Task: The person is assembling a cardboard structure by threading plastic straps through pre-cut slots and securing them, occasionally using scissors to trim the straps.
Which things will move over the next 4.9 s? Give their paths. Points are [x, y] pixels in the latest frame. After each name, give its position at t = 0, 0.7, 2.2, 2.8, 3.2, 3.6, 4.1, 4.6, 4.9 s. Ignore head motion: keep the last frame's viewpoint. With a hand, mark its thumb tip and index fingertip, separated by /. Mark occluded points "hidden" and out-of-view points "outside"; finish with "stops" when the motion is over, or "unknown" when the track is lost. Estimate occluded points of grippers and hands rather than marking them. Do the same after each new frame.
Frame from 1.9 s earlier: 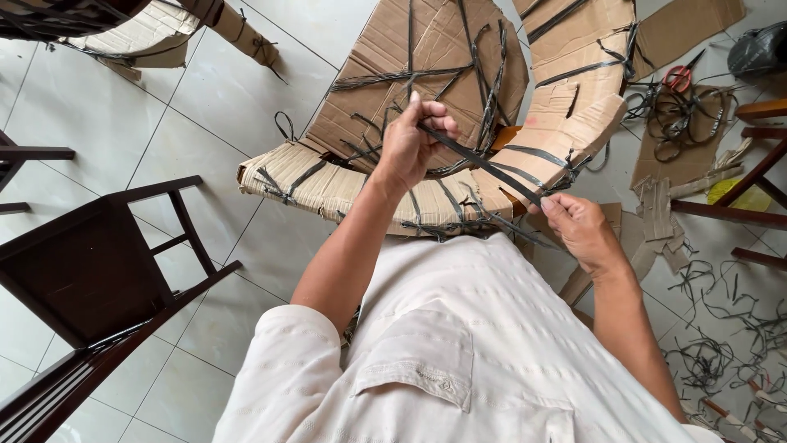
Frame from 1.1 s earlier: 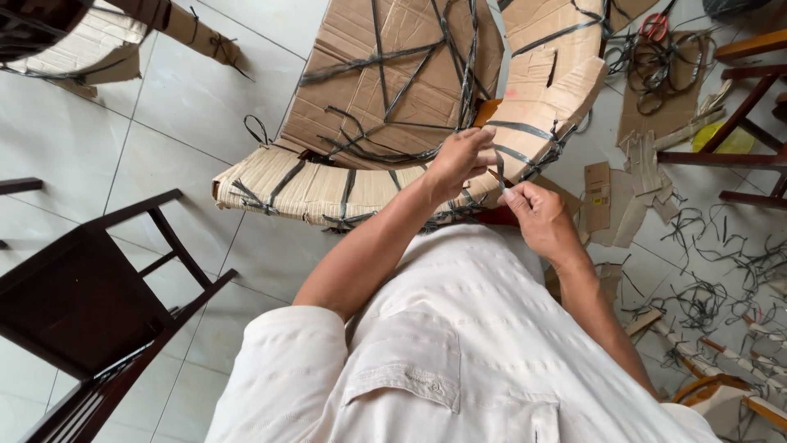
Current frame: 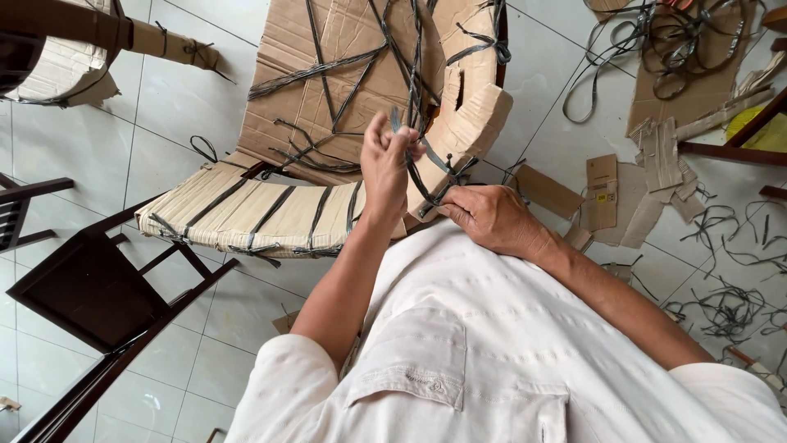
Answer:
dark gray plastic strap: [417, 180] [413, 177] [460, 123] [506, 123] [510, 129] [513, 144] [510, 137] [503, 112] [506, 113]
left hand: [404, 127]/[383, 117] [420, 117]/[419, 114] [419, 124]/[416, 132] [442, 130]/[438, 122] [441, 159]/[436, 147] [448, 168]/[456, 161] [459, 103]/[461, 104] [508, 120]/[514, 117] [508, 116]/[505, 124]
right hand: [442, 202]/[449, 208] [501, 210]/[499, 209] [477, 128]/[472, 141] [520, 139]/[511, 147] [526, 149]/[516, 158] [535, 163]/[533, 173] [545, 151]/[539, 163] [510, 114]/[511, 129] [512, 101]/[513, 98]

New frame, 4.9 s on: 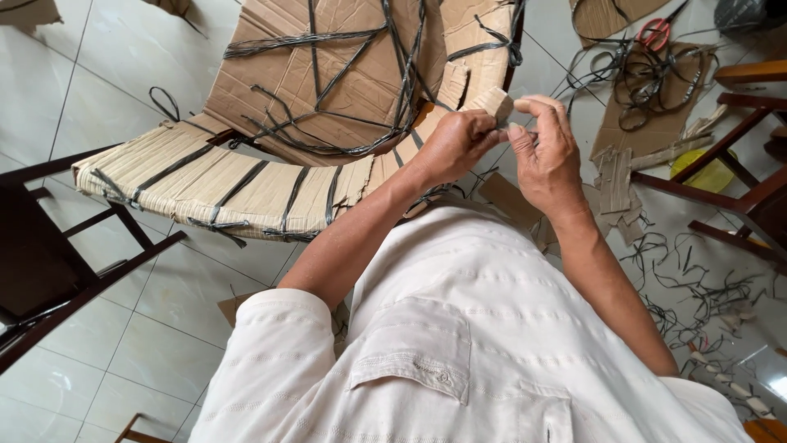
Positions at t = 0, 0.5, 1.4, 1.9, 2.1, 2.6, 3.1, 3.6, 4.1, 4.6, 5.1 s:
dark gray plastic strap: [502, 130] [494, 131] [479, 128] [475, 140] [470, 128] [476, 125] [499, 138] [492, 125] [486, 124] stops
left hand: [501, 134]/[496, 141] [490, 113]/[473, 130] [477, 107]/[480, 89] [477, 160]/[478, 123] [478, 149]/[472, 138] [455, 115]/[440, 130] [496, 133]/[498, 131] [494, 128]/[474, 139] [490, 119]/[479, 129] [495, 125]/[479, 121] [487, 130]/[478, 118]
right hand: [513, 121]/[513, 117] [516, 139]/[512, 126] [487, 145]/[483, 152] [481, 137]/[477, 145] [487, 134]/[483, 141] [513, 131]/[514, 149] [526, 152]/[526, 169] [496, 133]/[498, 105] [497, 128]/[500, 142] stops

